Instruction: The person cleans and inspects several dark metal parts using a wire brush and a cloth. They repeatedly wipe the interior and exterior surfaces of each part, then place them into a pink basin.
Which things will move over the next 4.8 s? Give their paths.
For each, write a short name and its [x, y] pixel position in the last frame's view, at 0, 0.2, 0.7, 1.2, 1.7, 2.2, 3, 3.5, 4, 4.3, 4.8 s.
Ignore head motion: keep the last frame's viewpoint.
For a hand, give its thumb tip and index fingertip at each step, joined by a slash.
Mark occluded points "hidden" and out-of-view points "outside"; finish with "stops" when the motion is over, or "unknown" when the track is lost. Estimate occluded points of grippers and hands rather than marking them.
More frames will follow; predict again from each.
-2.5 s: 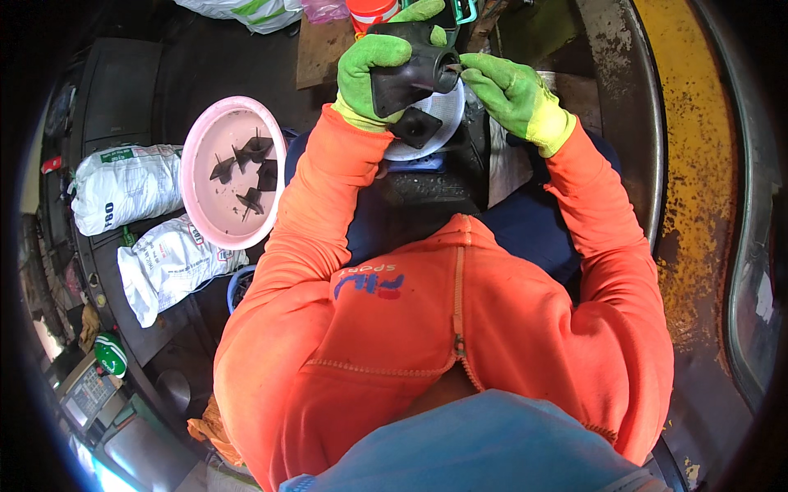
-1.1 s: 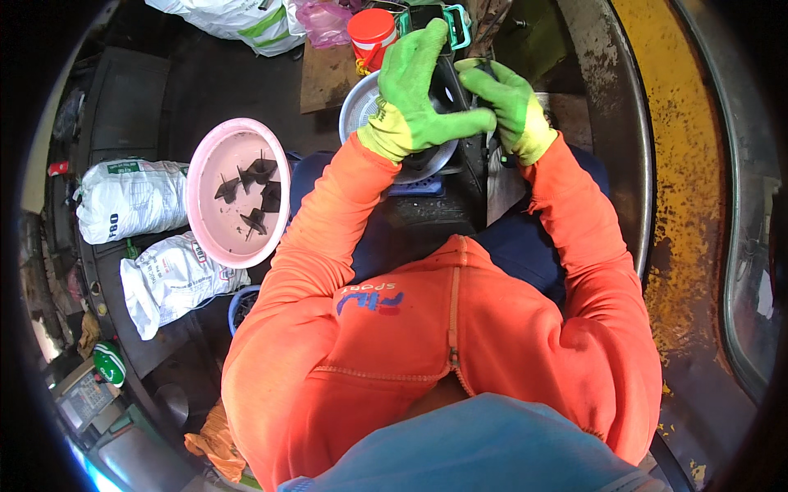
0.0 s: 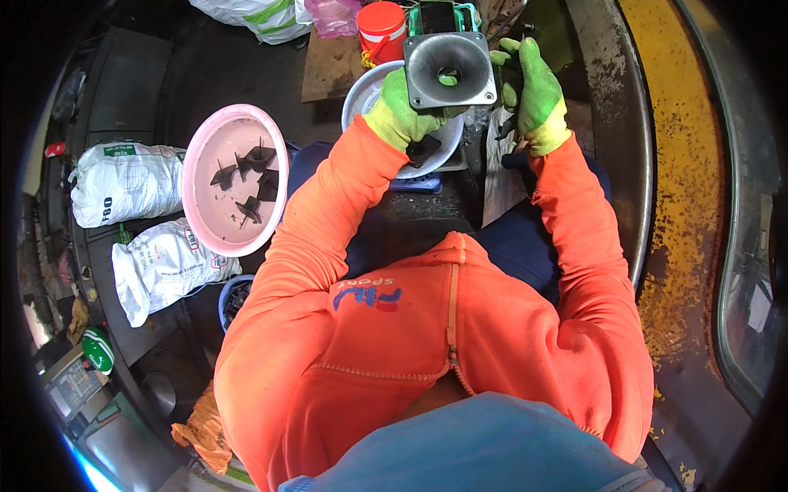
black plastic horn with square flange: [449, 71] [440, 64] [445, 67] [463, 74] [477, 85] [468, 90] [481, 88] [485, 105] [462, 159] [401, 47] [393, 41]
black-handled trimming knife: [511, 98] [514, 84] [506, 80] [532, 88] hidden hidden hidden hidden hidden [492, 95] [513, 89]
left hand: [461, 104]/[464, 67] [455, 86]/[459, 59] [474, 91]/[477, 57] [462, 96]/[465, 48] [492, 102]/[464, 49] [492, 102]/[463, 58] [507, 106]/[474, 55] [498, 125]/[490, 79] [464, 168]/[495, 123] [457, 73]/[444, 47] [403, 56]/[389, 25]
right hand: [522, 44]/[498, 47] [528, 47]/[499, 48] [477, 78]/[481, 61] [500, 78]/[512, 56] [462, 86]/[457, 59] [441, 93]/[435, 68] [459, 96]/[460, 72] [449, 125]/[443, 90] [455, 145]/[449, 137] [503, 68]/[471, 89] [523, 60]/[485, 71]

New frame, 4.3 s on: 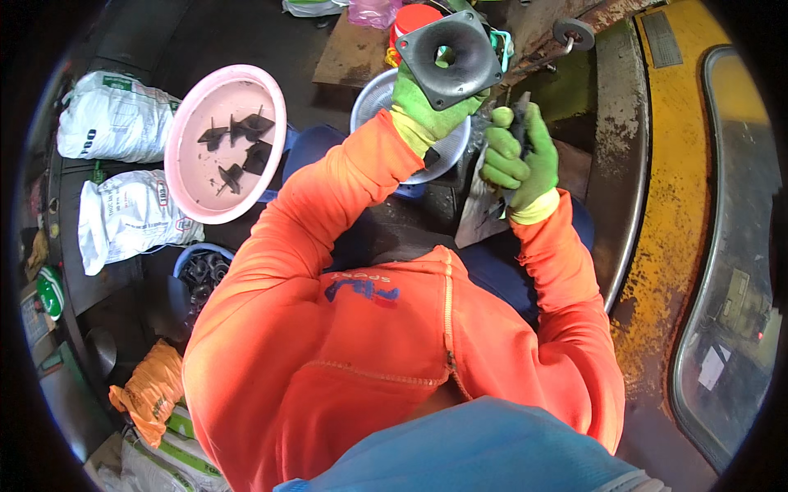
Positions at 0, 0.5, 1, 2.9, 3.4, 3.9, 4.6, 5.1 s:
black plastic horn with square flange: [416, 153] [416, 153] [416, 153] [416, 153] [416, 153] [438, 145] [497, 110] [488, 115]
black-handled trimming knife: [518, 129] [518, 134] [487, 175] [510, 133] [534, 138] [514, 137] [527, 127] hidden
left hand: [492, 98]/[489, 71] [445, 66]/[444, 33] [208, 252]/[202, 240] [359, 126]/[357, 98] [439, 115]/[440, 109] [445, 154]/[434, 139] [491, 126]/[504, 62] [500, 135]/[508, 89]
right hand: [534, 107]/[502, 118] [553, 105]/[516, 104] [536, 98]/[514, 102] [530, 87]/[520, 79] [529, 100]/[522, 92] [514, 89]/[507, 89] [526, 104]/[514, 92] [467, 120]/[476, 88]

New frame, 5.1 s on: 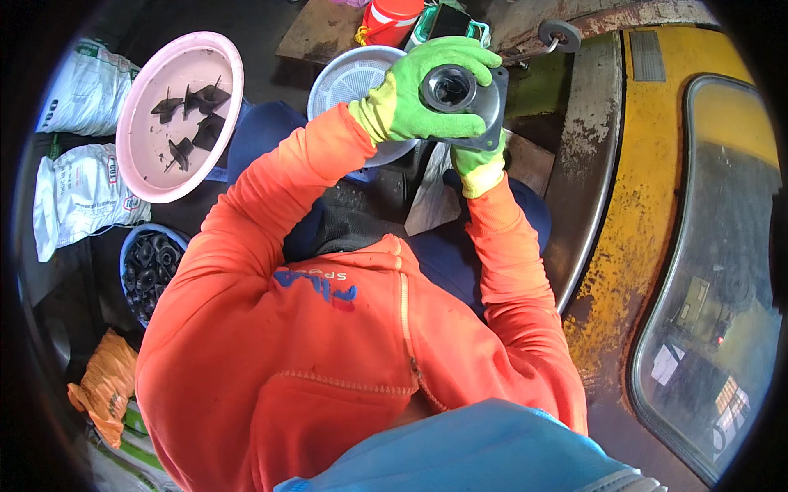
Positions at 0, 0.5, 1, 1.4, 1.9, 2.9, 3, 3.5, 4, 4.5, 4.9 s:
black plastic horn with square flange: [465, 101] [455, 121] [483, 105] [482, 112] [474, 112] [476, 126] [468, 124] [402, 33] [392, 26] [402, 22] [417, 58]
black-handled trimming knife: hidden hidden hidden hidden hidden hidden hidden [444, 104] [382, 147] stops
bent metal rod: [550, 47] [550, 47] [550, 47] [550, 47] [550, 47] [550, 47] [550, 47] [550, 47] [547, 52] [520, 77] [441, 89]
left hand: [472, 124]/[488, 78] [454, 153]/[483, 113] [455, 123]/[496, 71] [492, 126]/[490, 86] [478, 132]/[486, 98] [480, 146]/[489, 109] [475, 140]/[486, 106] [445, 65]/[445, 32] [390, 12]/[402, 2] [418, 34]/[411, 1] [446, 67]/[453, 51]
right hand: [437, 105]/[452, 73] [420, 138]/[423, 92] [437, 113]/[449, 81] [443, 103]/[448, 84] [430, 129]/[437, 102] [427, 139]/[435, 108] [424, 129]/[433, 105] [445, 98]/[443, 89] [512, 70]/[517, 77] [507, 100]/[490, 101] [460, 146]/[461, 132]

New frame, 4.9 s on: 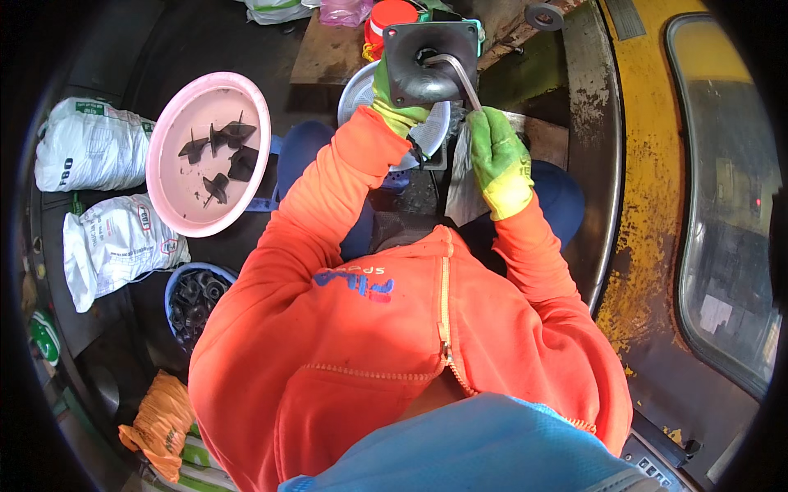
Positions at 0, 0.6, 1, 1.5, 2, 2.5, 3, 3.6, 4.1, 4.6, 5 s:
black plastic horn with square flange: [431, 63] [440, 74] [446, 82] [432, 73] [454, 89] [391, 40] [408, 40] [429, 61] [425, 77] [405, 108] [355, 111]
bent metal rod: [465, 84] [450, 93] [461, 98] [531, 88] [471, 106] [547, 40] [541, 30] stops
yellow sliding machine door with window: [697, 228] [697, 228] [697, 228] [697, 228] [697, 228] [697, 228] [697, 228] [697, 228] [708, 192] [678, 32] [668, 16]
left hand: [458, 65]/[460, 51] [462, 64]/[460, 52] [462, 70]/[466, 63] [466, 77]/[470, 62] [475, 86]/[473, 60] [409, 44]/[398, 19] [444, 38]/[441, 20] [455, 70]/[461, 50] [439, 75]/[451, 68] [412, 102]/[417, 94] [353, 92]/[365, 93]
right hand: [486, 131]/[484, 119] [475, 135]/[471, 121] [483, 147]/[476, 136] [498, 155]/[491, 141] [483, 152]/[475, 141] [534, 61]/[528, 60] [611, 148]/[605, 133] [636, 323]/[638, 308] [731, 333]/[734, 311] [748, 155]/[742, 144] [747, 265]/[745, 267]

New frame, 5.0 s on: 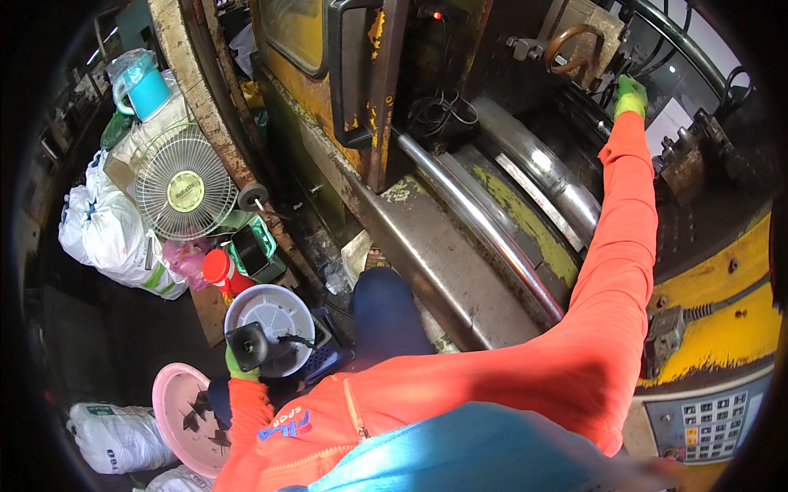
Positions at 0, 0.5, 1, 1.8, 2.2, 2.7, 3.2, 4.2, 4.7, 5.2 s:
black plastic horn with square flange: [249, 346] [282, 352] [304, 312] [217, 425] [176, 373] [249, 321] [263, 324] [260, 324] stops
black plastic horn with square flange and sprue: hidden hidden [393, 104] [228, 363] [204, 432] stops
yellow sliding machine door with window: [310, 49] [310, 49] [319, 36] [335, 16] [325, 20] [325, 42] [425, 51] [515, 71] [517, 137] [517, 137]
left hand: [237, 335]/[245, 329] [275, 336]/[280, 329] [294, 277]/[318, 265] [217, 423]/[205, 415] [180, 369]/[171, 366] [251, 319]/[242, 305] [253, 322]/[251, 311] [262, 325]/[256, 314] [266, 326]/[260, 316] [255, 321]/[254, 313]
right hand: [616, 69]/[618, 74] [624, 80]/[631, 78] [389, 149]/[353, 139] [375, 36]/[398, 28] [354, 72]/[360, 63] [376, 228]/[381, 211] [517, 77]/[575, 54] [602, 163]/[644, 124] [595, 174]/[631, 143] [601, 175]/[626, 169]

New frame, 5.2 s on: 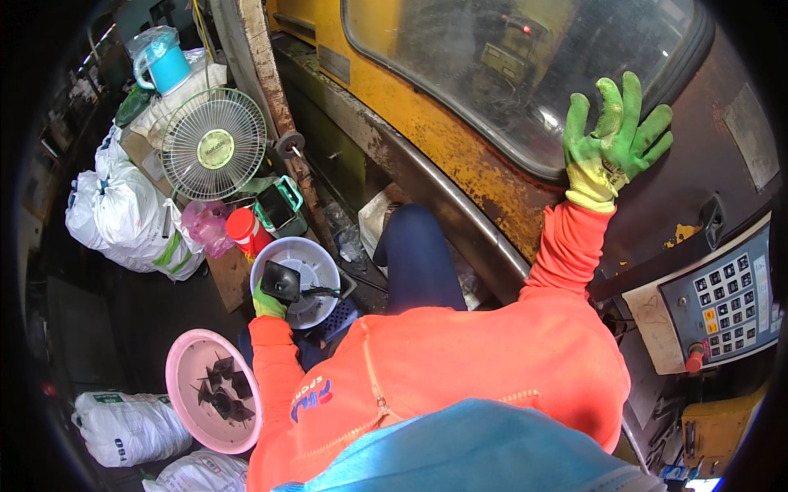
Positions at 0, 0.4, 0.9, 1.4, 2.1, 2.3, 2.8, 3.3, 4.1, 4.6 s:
black plastic horn with square flange: [281, 282] [280, 282] [280, 281] [279, 281] [235, 240] [226, 238] [258, 230] [262, 220] [249, 232] [251, 239]
black-handled trimming knife: [320, 292] [320, 292] [320, 292] [320, 292] [320, 292] [320, 292] [329, 299] [282, 196] [297, 207] [288, 220]
left hand: [281, 275]/[279, 268] [292, 281]/[282, 270] [280, 277]/[280, 269] [276, 272]/[281, 269] [250, 234]/[240, 224] [235, 241]/[224, 237] [260, 224]/[234, 222] [243, 215]/[243, 205] [247, 232]/[242, 216] [246, 236]/[243, 220]
right hand: [587, 96]/[601, 87] [586, 95]/[605, 86] [586, 96]/[601, 80] [585, 97]/[600, 82] [324, 178]/[315, 152] [310, 209]/[317, 206] [323, 298]/[321, 290] [277, 200]/[276, 203] [294, 183]/[280, 201] [290, 194]/[278, 219]

